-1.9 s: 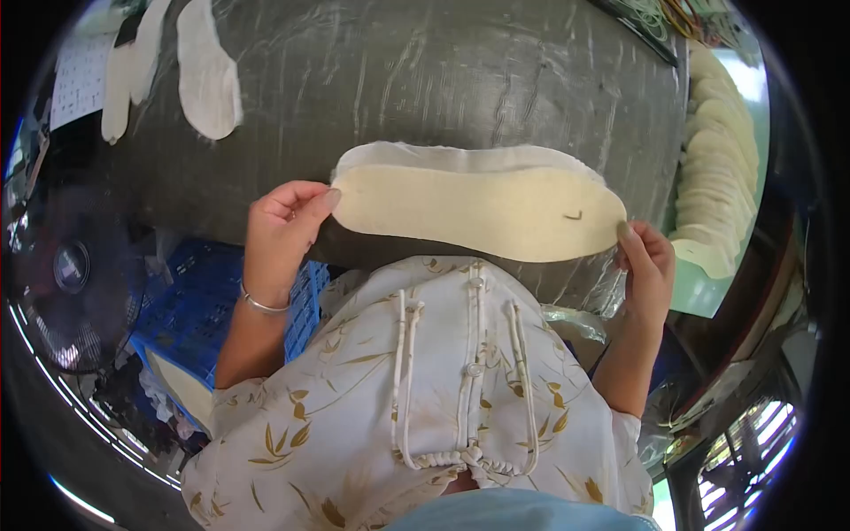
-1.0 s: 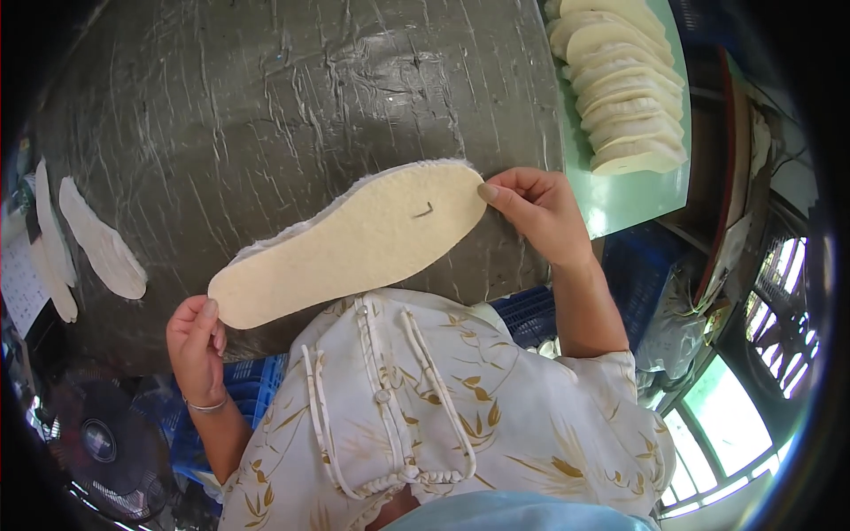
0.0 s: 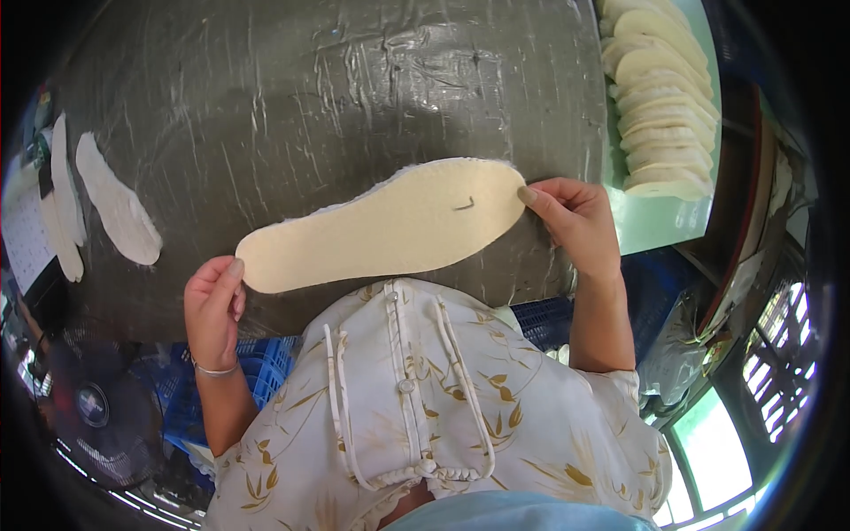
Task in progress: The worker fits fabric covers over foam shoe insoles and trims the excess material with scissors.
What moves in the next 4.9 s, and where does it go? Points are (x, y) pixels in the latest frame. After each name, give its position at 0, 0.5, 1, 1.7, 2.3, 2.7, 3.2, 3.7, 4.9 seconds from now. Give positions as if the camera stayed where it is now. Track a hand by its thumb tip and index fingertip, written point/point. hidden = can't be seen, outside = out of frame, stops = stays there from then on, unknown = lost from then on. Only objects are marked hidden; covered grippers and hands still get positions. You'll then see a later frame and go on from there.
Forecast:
cream foam insole marked L: (385, 230) (386, 235) (379, 231) (324, 256) (331, 255) (393, 240) (372, 226) (338, 188) (402, 220)
white fleece insole cover: (361, 196) (361, 196) (327, 223) (287, 258) (290, 251) (279, 254) hidden hidden (499, 171)
left hand: (235, 264)/(240, 263) (261, 265)/(265, 262) (252, 263)/(258, 261) (261, 258)/(262, 245) (275, 250)/(284, 249) (270, 253)/(278, 248) (236, 260)/(247, 244) (212, 256)/(223, 242) (438, 229)/(420, 147)
right hand: (528, 192)/(522, 198) (544, 183)/(540, 186) (544, 170)/(555, 185) (329, 276)/(276, 223) (341, 273)/(289, 225) (334, 279)/(284, 234) (483, 214)/(492, 178) (522, 198)/(512, 169) (505, 212)/(505, 181)

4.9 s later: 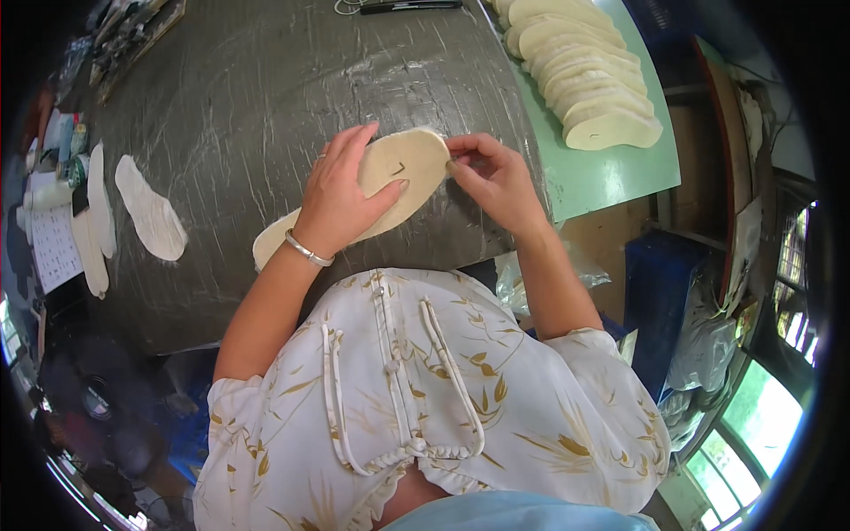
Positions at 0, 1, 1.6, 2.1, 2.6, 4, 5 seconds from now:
cream foam insole marked L: (372, 186) (361, 224) (360, 223) (261, 212) (182, 239) (217, 87) (124, 132)
white fleece insole cover: (441, 141) (396, 189) (396, 187) (292, 254) (230, 281) (286, 225) (202, 245)
left hand: (400, 186)/(374, 127) (386, 245)/(367, 160) (389, 242)/(366, 156) (237, 225)/(263, 196) (178, 256)/(200, 226) (134, 69)/(154, 74) (114, 153)/(126, 83)
right hand: (452, 167)/(447, 147) (419, 217)/(409, 202) (413, 209)/(403, 201) (317, 224)/(303, 211) (226, 232)/(189, 237) (379, 369)/(368, 368) (193, 135)/(128, 164)

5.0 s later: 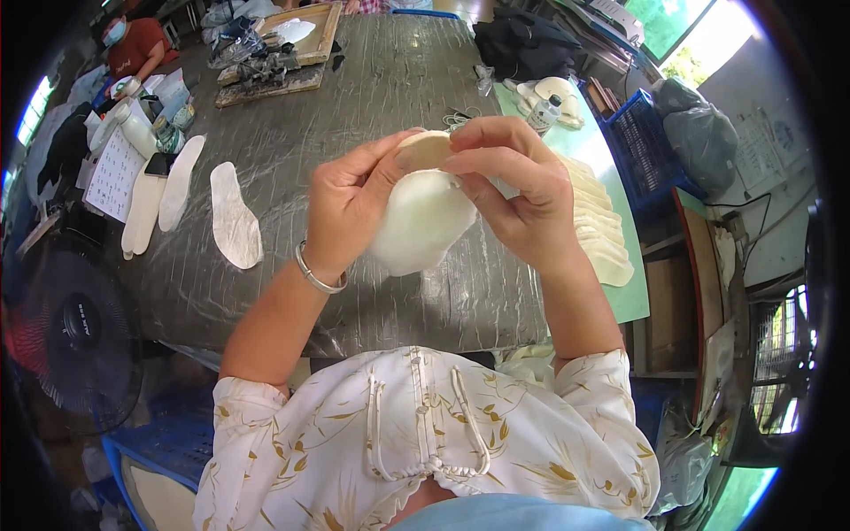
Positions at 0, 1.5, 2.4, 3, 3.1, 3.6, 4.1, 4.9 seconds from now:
cream foam insole marked L: (425, 151) (417, 164) (408, 186) (402, 179) (403, 182) (404, 192) (431, 193) (436, 196)
white fleece insole cover: (422, 219) (412, 224) (404, 235) (396, 209) (397, 211) (394, 214) (418, 209) (420, 206)
left hand: (404, 153)/(415, 130) (364, 188)/(380, 164) (348, 200)/(370, 176) (336, 168)/(346, 149) (334, 168)/(345, 152) (309, 136)/(335, 127) (311, 135)/(333, 121) (304, 145)/(330, 131)
right hand: (459, 177)/(455, 167) (456, 205)/(459, 182) (432, 214)/(443, 207) (439, 215)/(445, 200) (440, 213)/(445, 195) (464, 204)/(450, 195) (473, 234)/(470, 219) (463, 236)/(470, 229)

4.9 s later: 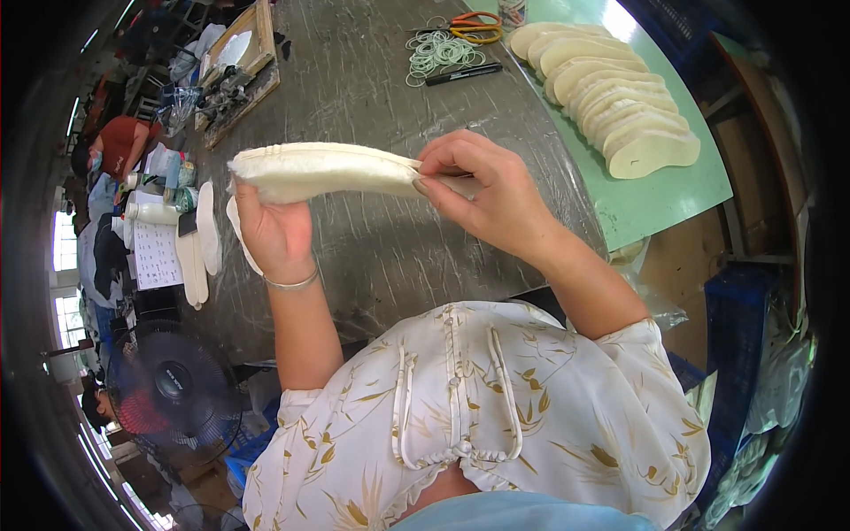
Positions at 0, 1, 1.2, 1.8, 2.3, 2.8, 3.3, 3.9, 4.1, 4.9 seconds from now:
cream foam insole marked L: (379, 154) (390, 143) (392, 142) (393, 154) (400, 156) (400, 155) (407, 159) (425, 172) (437, 189) (429, 211)
white fleece insole cover: (365, 175) (376, 164) (382, 164) (391, 178) (399, 174) (391, 175) (401, 175) (413, 185) (438, 201) (428, 222)
left hand: (235, 181)/(250, 153) (247, 181)/(261, 153) (246, 191)/(255, 161) (347, 191)/(342, 154) (354, 185)/(345, 142) (370, 181)/(362, 143) (371, 184)/(371, 160) (389, 187)/(386, 172) (374, 200)/(375, 185) (397, 226)/(394, 210)
right hand: (426, 186)/(431, 174) (439, 168)/(447, 163) (442, 163)/(450, 158) (467, 171)/(472, 168) (444, 182)/(439, 134) (421, 182)/(425, 175) (429, 171)/(436, 165) (435, 181)/(431, 148) (494, 187)/(489, 169) (485, 208)/(488, 206)

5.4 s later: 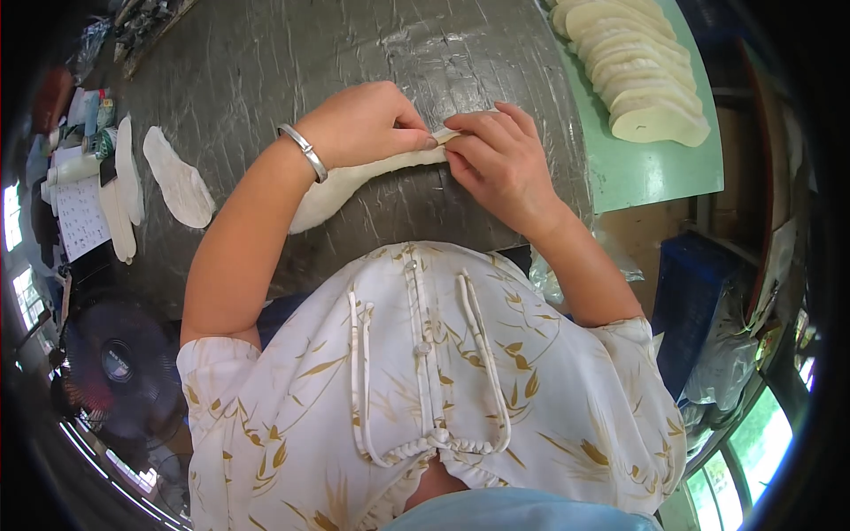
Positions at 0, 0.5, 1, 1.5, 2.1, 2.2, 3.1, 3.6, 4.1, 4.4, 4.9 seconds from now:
cream foam insole marked L: (436, 137) (432, 121) (425, 110) (414, 120) (454, 116) (460, 118) (480, 119) (492, 104) (505, 110) (493, 121) (492, 134)
white fleece insole cover: (379, 169) (392, 158) (408, 139) (408, 145) (442, 139) (448, 141) (465, 155) (454, 141) (454, 151) (467, 161) (475, 163)
left hand: (422, 143)/(413, 140) (408, 111)/(404, 112) (398, 129)/(398, 125) (387, 142)/(391, 128) (423, 129)/(420, 116) (425, 133)/(425, 115) (469, 100)/(463, 97) (473, 101)/(463, 109) (488, 122)/(470, 134) (451, 165)/(468, 140) (447, 167)/(486, 124)
right hand: (458, 156)/(460, 151) (448, 169)/(459, 163) (438, 138)/(448, 127) (448, 127)/(456, 132) (521, 125)/(507, 100) (525, 130)/(516, 108) (509, 168)/(510, 160) (510, 141)/(526, 112) (519, 153)/(532, 139) (529, 172)/(542, 139) (531, 178)/(531, 162)

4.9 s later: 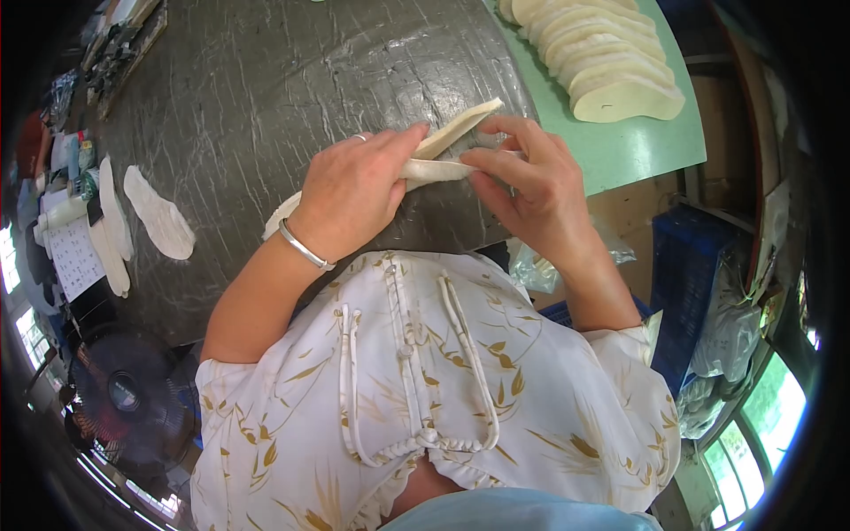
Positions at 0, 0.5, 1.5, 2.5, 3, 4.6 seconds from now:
cream foam insole marked L: (438, 138) (450, 136) (473, 124) (465, 128) (468, 133) (283, 88)
white fleece insole cover: (422, 171) (435, 167) (452, 171) (451, 176) (455, 182) (257, 91)
left hand: (398, 178)/(430, 129) (405, 176)/(442, 130) (446, 147)/(454, 128) (420, 160)/(432, 145) (423, 172)/(436, 158) (179, 46)/(203, 20)
right hand: (482, 179)/(477, 163) (485, 166)/(481, 160) (487, 153)/(491, 131) (523, 150)/(525, 135) (522, 146)/(521, 132) (367, 178)/(357, 140)

